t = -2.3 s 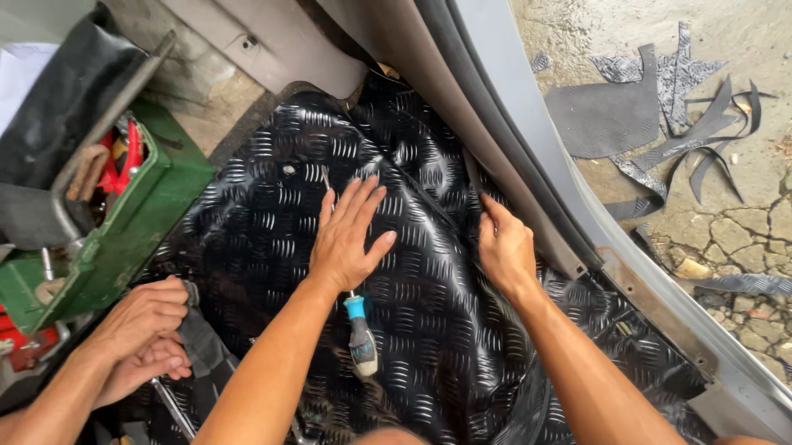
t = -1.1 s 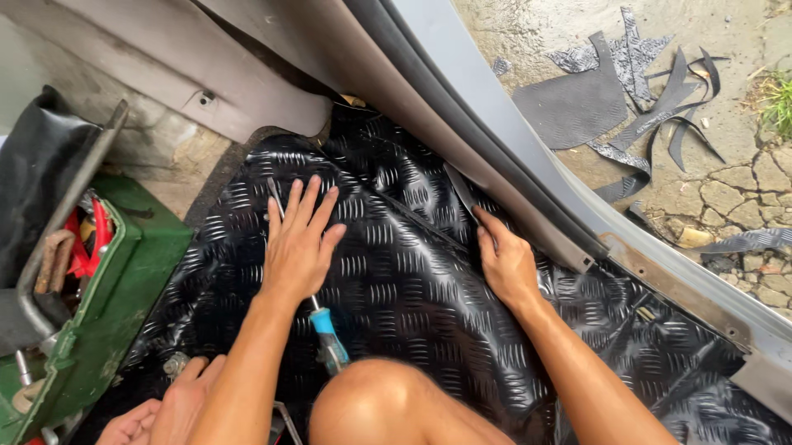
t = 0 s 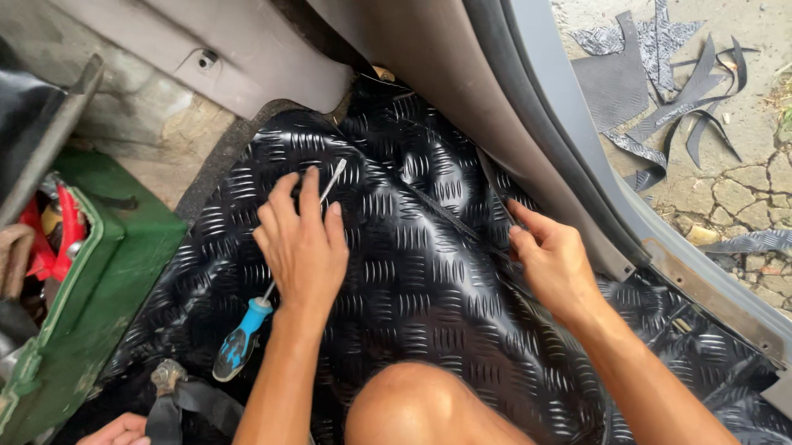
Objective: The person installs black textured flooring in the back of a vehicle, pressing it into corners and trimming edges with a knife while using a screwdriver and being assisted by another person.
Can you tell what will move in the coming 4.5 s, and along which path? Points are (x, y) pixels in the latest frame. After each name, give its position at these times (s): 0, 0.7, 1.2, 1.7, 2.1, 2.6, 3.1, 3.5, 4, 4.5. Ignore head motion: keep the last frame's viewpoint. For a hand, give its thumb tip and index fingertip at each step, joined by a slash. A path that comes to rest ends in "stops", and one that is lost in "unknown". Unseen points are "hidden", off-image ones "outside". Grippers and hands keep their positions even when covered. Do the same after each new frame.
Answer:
blue-handled flathead screwdriver: (275, 282) (428, 181) stops
table knife with dark handle: (512, 216) (499, 181) (515, 198) (498, 193) (527, 221) (509, 195) (512, 197) (509, 195) (525, 196) (507, 197)
left hand: (336, 206)/(311, 168) (479, 186)/(482, 146) (453, 165)/(465, 142) (458, 162)/(466, 136) (459, 172)/(469, 130) (465, 165)/(478, 129) (506, 168)/(482, 185) (509, 169)/(495, 189) (515, 164)/(497, 182) (499, 169)/(498, 187)
right hand: (514, 231)/(514, 202) (492, 186)/(493, 168) (524, 229)/(524, 203) (505, 219)/(508, 189) (532, 241)/(537, 212) (512, 223)/(517, 198) (516, 207)/(507, 218) (515, 201)/(500, 205) (526, 213)/(531, 186) (509, 213)/(509, 184)

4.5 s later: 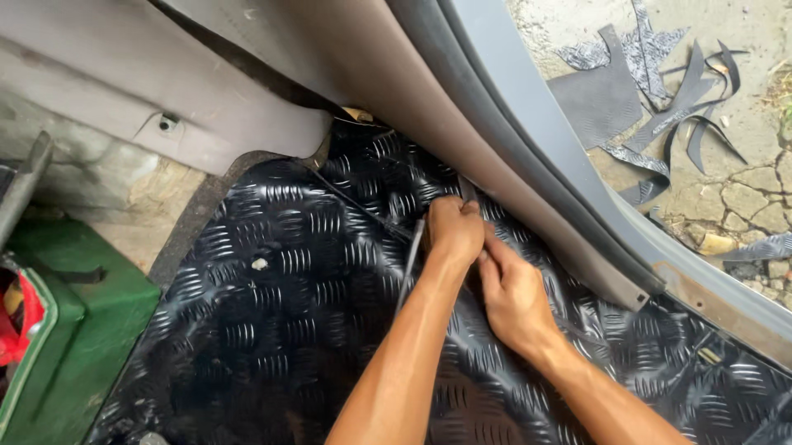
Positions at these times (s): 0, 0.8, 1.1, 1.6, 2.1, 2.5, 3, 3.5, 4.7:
table knife with dark handle: (479, 222) (483, 229) (478, 219) (468, 228) (468, 222) (489, 225) (479, 229) (437, 206) (424, 172)
left hand: (471, 191)/(473, 210) (435, 170)/(420, 177) (467, 178)/(458, 200) (454, 173)/(456, 196) (453, 165)/(448, 190) (466, 169)/(462, 195) (406, 172)/(410, 159) (381, 184)/(398, 142) (384, 175)/(400, 153)
right hand: (482, 240)/(480, 208) (488, 244)/(483, 217) (480, 239)/(483, 217) (471, 254)/(474, 221) (474, 239)/(473, 211) (502, 238)/(491, 215) (486, 244)/(481, 220) (449, 230)/(450, 197) (459, 211)/(442, 167)

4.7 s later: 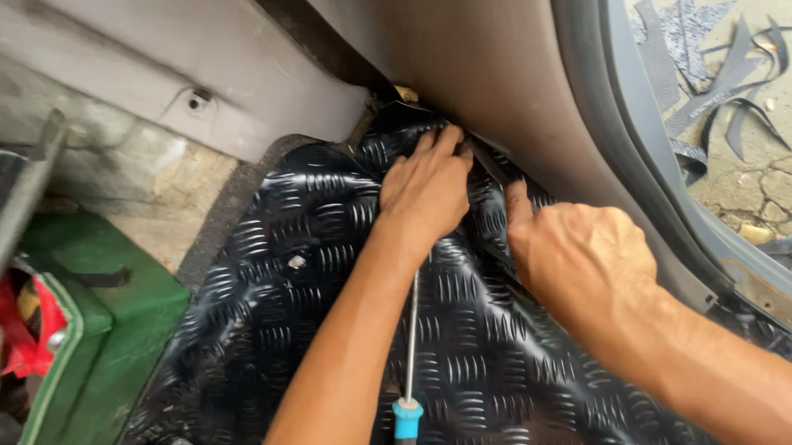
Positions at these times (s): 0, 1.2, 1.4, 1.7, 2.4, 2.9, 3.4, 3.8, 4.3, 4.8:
table knife with dark handle: (505, 183) (524, 189) (512, 178) (535, 188) (496, 181) (484, 171) (487, 171) (474, 149) (518, 199) (560, 293)
left hand: (451, 184)/(467, 158) (481, 164)/(478, 161) (477, 171)/(478, 146) (471, 179)/(479, 149) (450, 167)/(448, 134) (414, 128)/(403, 108) (408, 139)/(418, 125) (417, 118)/(425, 107) (415, 122)/(426, 106) (425, 113)/(430, 108)
right hand: (552, 231)/(526, 178) (568, 232)/(541, 186) (554, 223)/(527, 163) (565, 249)/(538, 185) (531, 225)/(508, 174) (519, 221)/(499, 161) (521, 221)/(498, 162) (509, 200)/(486, 143) (540, 239)/(528, 190) (562, 344)/(574, 307)

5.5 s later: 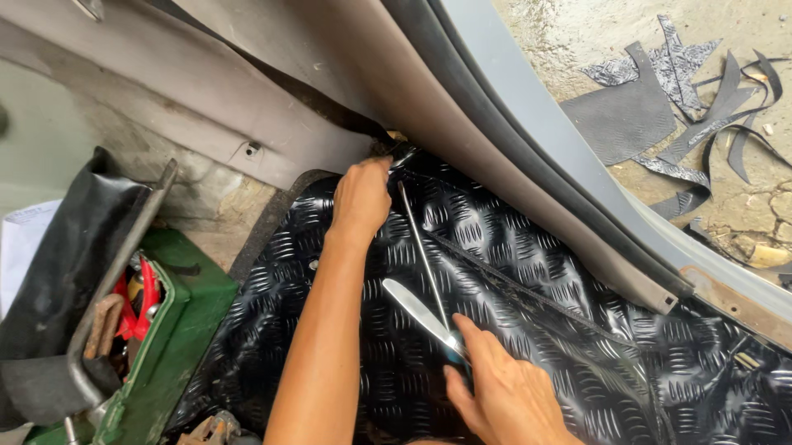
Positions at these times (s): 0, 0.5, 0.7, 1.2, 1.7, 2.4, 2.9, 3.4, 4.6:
blue-handled flathead screwdriver: (445, 321) (513, 305) (563, 304) (649, 344) (672, 365) (665, 365) stops
table knife with dark handle: (445, 339) (516, 307) (567, 304) (681, 365) (692, 384) (646, 337) (488, 227) (423, 186) outside
left hand: (373, 186)/(391, 154) (384, 162)/(385, 152) (384, 159)/(384, 150) (394, 180)/(397, 160) (399, 157)/(378, 144) (396, 181)/(391, 167) (397, 166)/(398, 156) (398, 163)/(393, 159) (404, 155)/(391, 150)
right hand: (452, 378)/(463, 315) (522, 341)/(524, 308) (591, 341)/(579, 300) (710, 407)/(692, 368) (692, 409)/(701, 381) (658, 358)/(663, 346) (493, 239)/(490, 213) (429, 196)/(426, 170) outside

